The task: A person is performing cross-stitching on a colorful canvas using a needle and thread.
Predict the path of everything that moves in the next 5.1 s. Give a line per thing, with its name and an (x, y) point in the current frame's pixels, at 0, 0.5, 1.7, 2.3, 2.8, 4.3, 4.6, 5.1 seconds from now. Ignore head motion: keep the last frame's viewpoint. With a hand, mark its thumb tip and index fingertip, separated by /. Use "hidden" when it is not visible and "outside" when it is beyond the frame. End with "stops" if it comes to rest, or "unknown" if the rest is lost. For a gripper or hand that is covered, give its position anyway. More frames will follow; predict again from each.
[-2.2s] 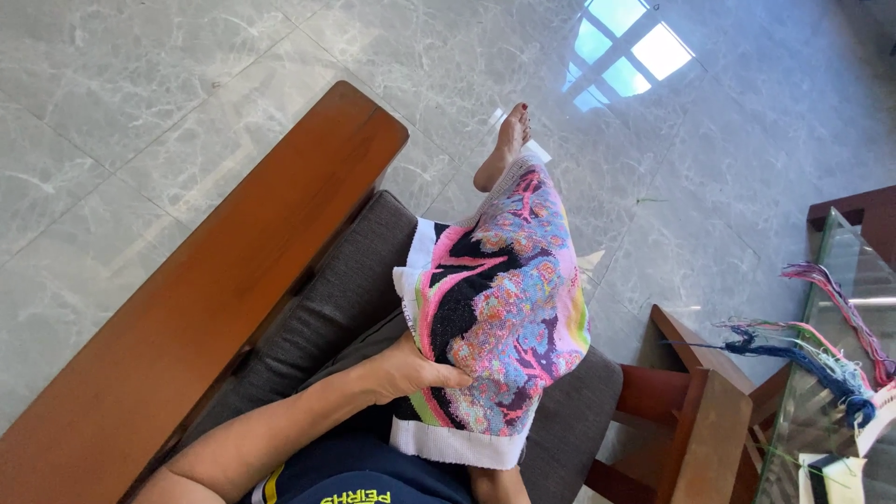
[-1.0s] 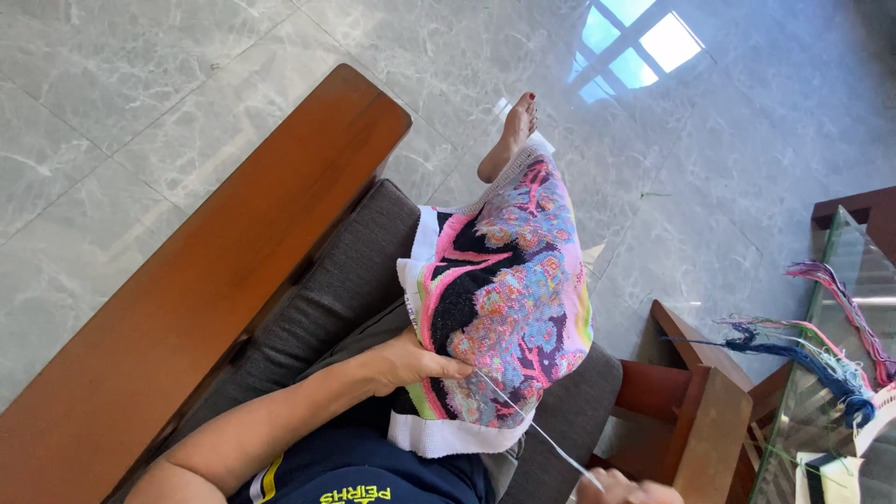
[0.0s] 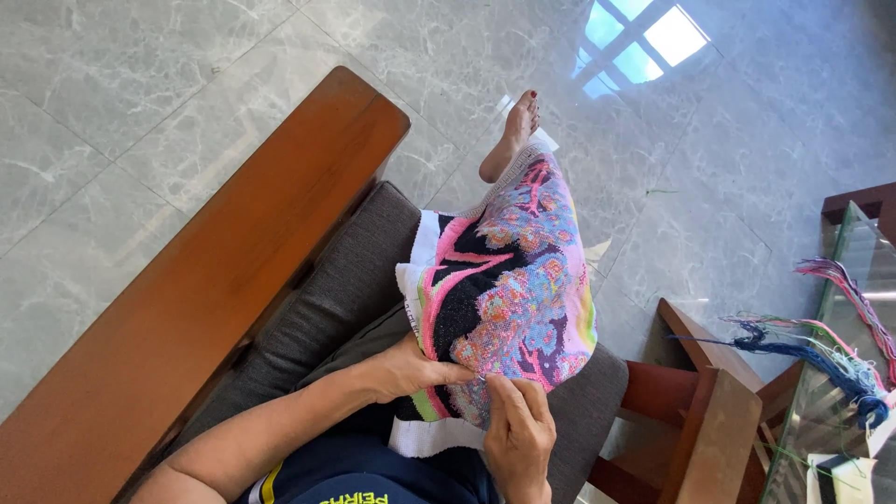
needle with pale thread: (483, 377) (484, 377) (486, 375) (487, 381) (487, 388) (514, 410) (486, 381) (486, 379)
left hand: (476, 375)/(480, 330) (478, 376)/(479, 322) (482, 374)/(486, 333) (482, 381)/(489, 334) (486, 396)/(492, 339) (471, 388)/(480, 336) stops
right hand: (494, 389)/(492, 377) (495, 390)/(493, 377) (496, 385)/(494, 374) (499, 384)/(497, 381) (493, 392)/(494, 376) (538, 402)/(535, 398) (500, 395)/(497, 379) (506, 393)/(495, 381)

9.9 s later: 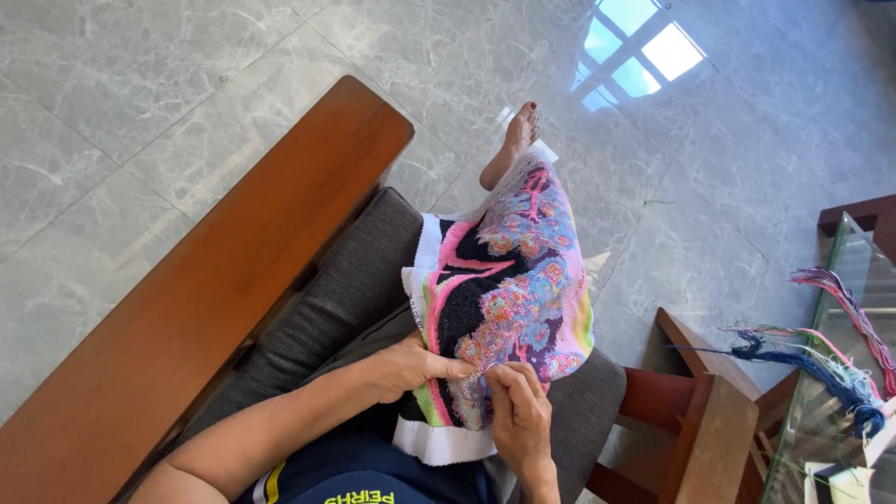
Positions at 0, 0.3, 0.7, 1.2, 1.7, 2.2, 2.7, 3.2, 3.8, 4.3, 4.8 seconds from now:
needle with pale thread: (483, 368) (483, 369) (483, 373) (491, 389) (491, 375) (513, 338) (489, 373) (485, 375) (486, 371) (485, 372) (495, 381)
left hand: (474, 371)/(477, 343) (474, 372)/(482, 345) (477, 374)/(487, 350) (484, 398)/(491, 337) (468, 394)/(487, 355) (461, 391)/(477, 353) (473, 380)/(478, 327) (474, 379)/(477, 327) (475, 379)/(476, 327) (475, 374)/(485, 337) (480, 380)/(488, 340)
right hand: (493, 379)/(490, 375) (494, 381)/(492, 372) (499, 382)/(494, 372) (497, 389)/(498, 375) (516, 336)/(509, 345) (570, 330)/(558, 321) (501, 390)/(495, 379) (492, 387)/(490, 378) (492, 387)/(487, 378) (490, 378)/(488, 384) (503, 382)/(502, 392)

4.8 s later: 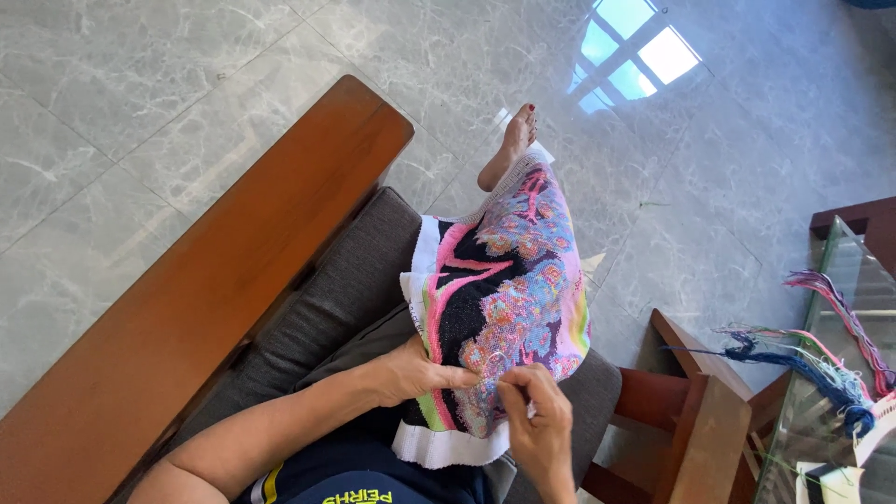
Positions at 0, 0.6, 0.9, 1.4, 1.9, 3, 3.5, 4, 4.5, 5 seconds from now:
needle with pale thread: (494, 381) (478, 395) (480, 395) (485, 393) (483, 381) stops
left hand: (479, 379)/(487, 340) (471, 397)/(480, 332) (475, 389)/(481, 361) (476, 381)/(481, 338) (476, 380)/(477, 331) (472, 371)/(474, 338) (474, 371)/(479, 344) (477, 374)/(484, 341) (477, 379)/(484, 337) (482, 400)/(484, 330)
right hand: (502, 382)/(501, 392) (457, 433)/(460, 429) unknown

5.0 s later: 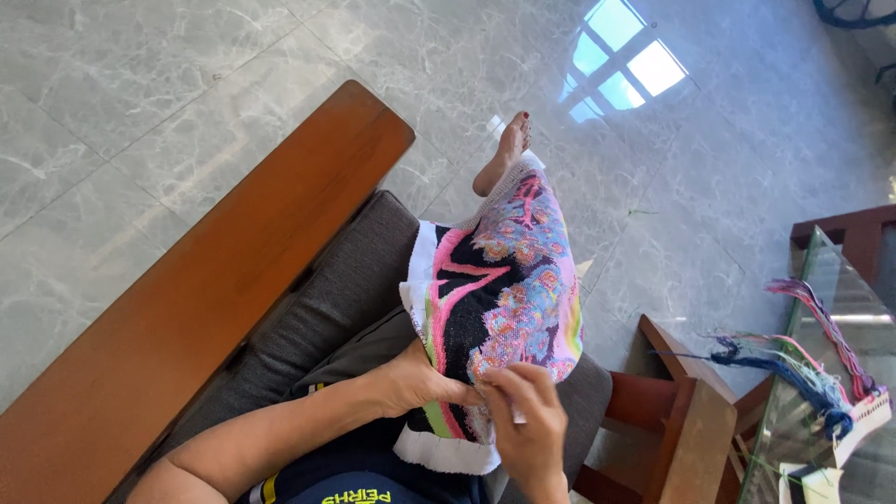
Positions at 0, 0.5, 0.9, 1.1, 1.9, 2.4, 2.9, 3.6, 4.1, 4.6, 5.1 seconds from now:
needle with pale thread: (479, 378) (500, 354) (512, 338) (510, 372) (479, 368) (477, 366) (478, 367) (469, 381) (439, 412) (445, 388) (475, 386)
left hand: (483, 400)/(484, 332) (458, 391)/(478, 354) (458, 386)/(469, 345) (463, 374)/(465, 331) (467, 373)/(468, 335) (469, 371)/(471, 332) (476, 370)/(480, 338) (472, 393)/(476, 343) (458, 390)/(472, 345) (461, 378)/(466, 334) (469, 385)/(466, 332)
right hand: (492, 386)/(490, 374) (521, 315)/(519, 328) (543, 313)/(530, 315) (535, 363)/(527, 370) (488, 389)/(486, 375) (488, 380)/(485, 374) (487, 380)/(487, 373) (471, 388)/(475, 378) (408, 481)/(409, 483) (442, 449)/(438, 451) (491, 395)/(489, 382)

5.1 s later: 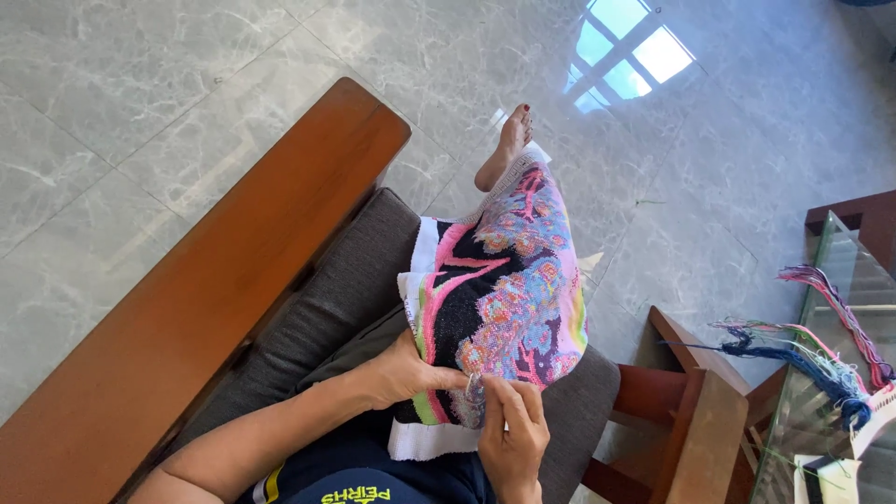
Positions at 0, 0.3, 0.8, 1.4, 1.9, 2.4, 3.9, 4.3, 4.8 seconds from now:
needle with pale thread: (475, 381) (474, 380) (473, 377) (475, 376) (478, 370) (486, 377) (541, 388) (475, 372) (475, 370)
right hand: (491, 389)/(489, 376) (489, 387)/(487, 374) (489, 389)/(483, 374) (489, 380)/(485, 370) (488, 373)/(483, 368) (495, 376)/(493, 375) (581, 395)/(574, 395) (483, 390)/(481, 377) (483, 385)/(482, 373)

